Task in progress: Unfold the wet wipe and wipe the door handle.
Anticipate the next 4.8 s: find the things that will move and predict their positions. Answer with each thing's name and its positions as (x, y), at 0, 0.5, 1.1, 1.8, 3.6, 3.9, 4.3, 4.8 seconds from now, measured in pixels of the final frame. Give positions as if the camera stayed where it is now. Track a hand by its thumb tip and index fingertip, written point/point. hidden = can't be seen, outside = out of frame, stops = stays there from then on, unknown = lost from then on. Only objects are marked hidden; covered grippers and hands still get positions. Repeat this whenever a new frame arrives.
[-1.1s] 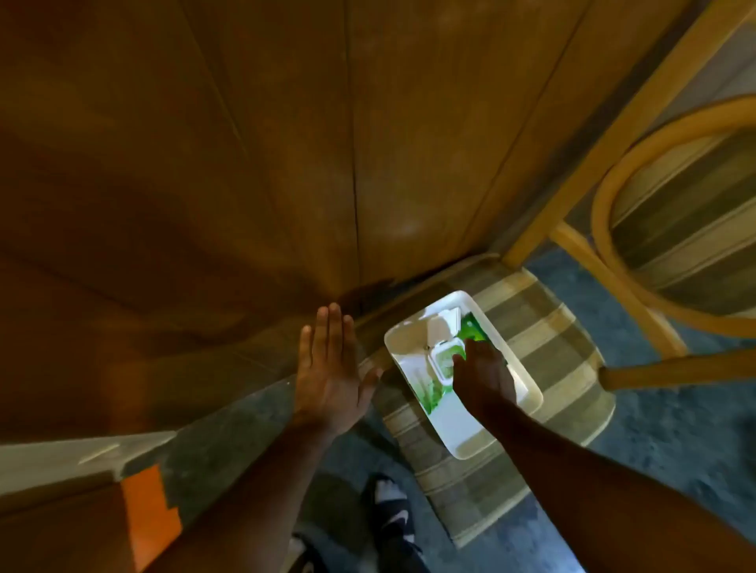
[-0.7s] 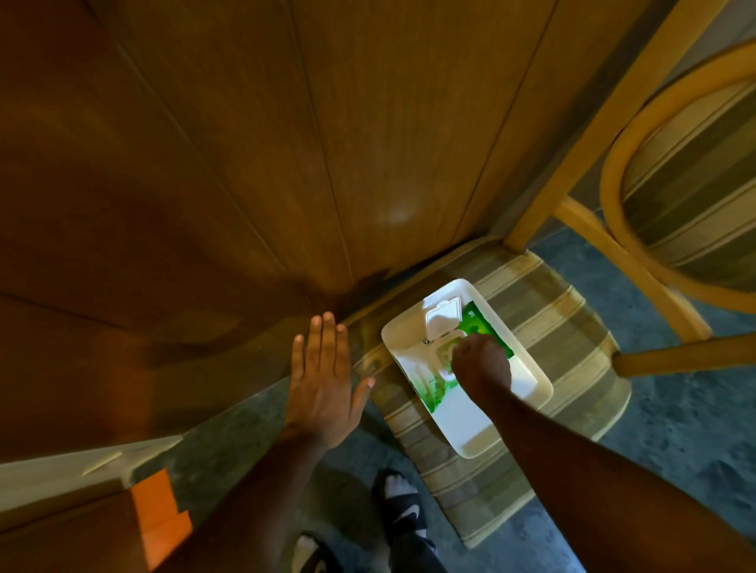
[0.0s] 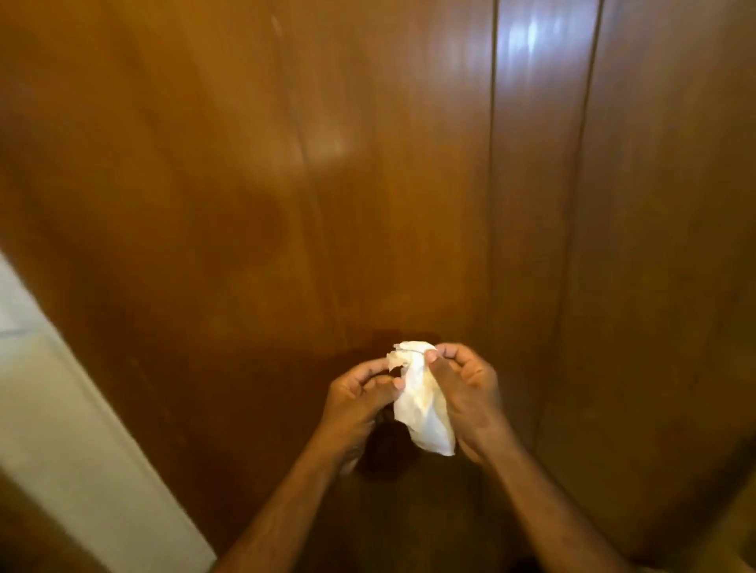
white wet wipe: (421, 397) (312, 368) (216, 403) outside outside outside outside outside
left hand: (394, 381)/(398, 366) (259, 329)/(271, 324) (127, 363)/(153, 360) outside outside outside outside outside
right hand: (424, 352)/(422, 354) (310, 325)/(307, 334) (239, 385)/(235, 376) outside outside outside outside outside

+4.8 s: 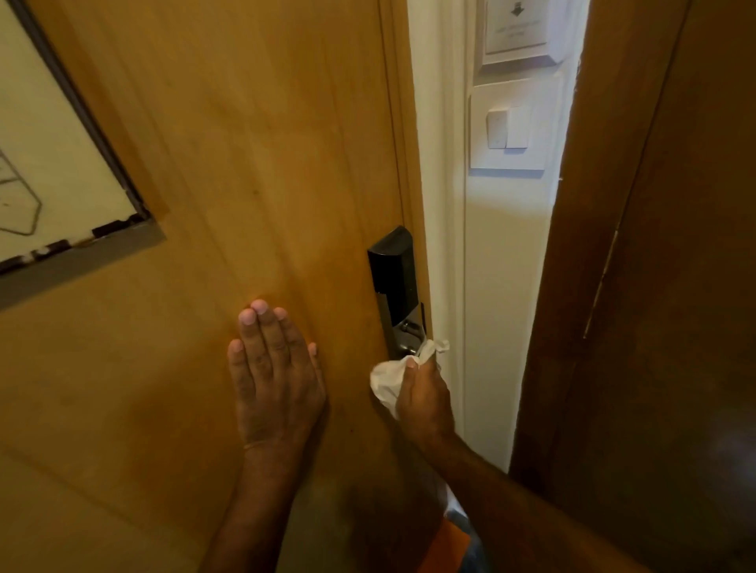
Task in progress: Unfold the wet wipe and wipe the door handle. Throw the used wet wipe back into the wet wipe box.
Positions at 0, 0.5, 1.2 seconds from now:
white wet wipe: (396, 376) (681, 453) outside
left hand: (309, 347)/(271, 311) (559, 455)/(519, 405) outside
right hand: (407, 370)/(409, 369) (690, 432)/(704, 440) outside

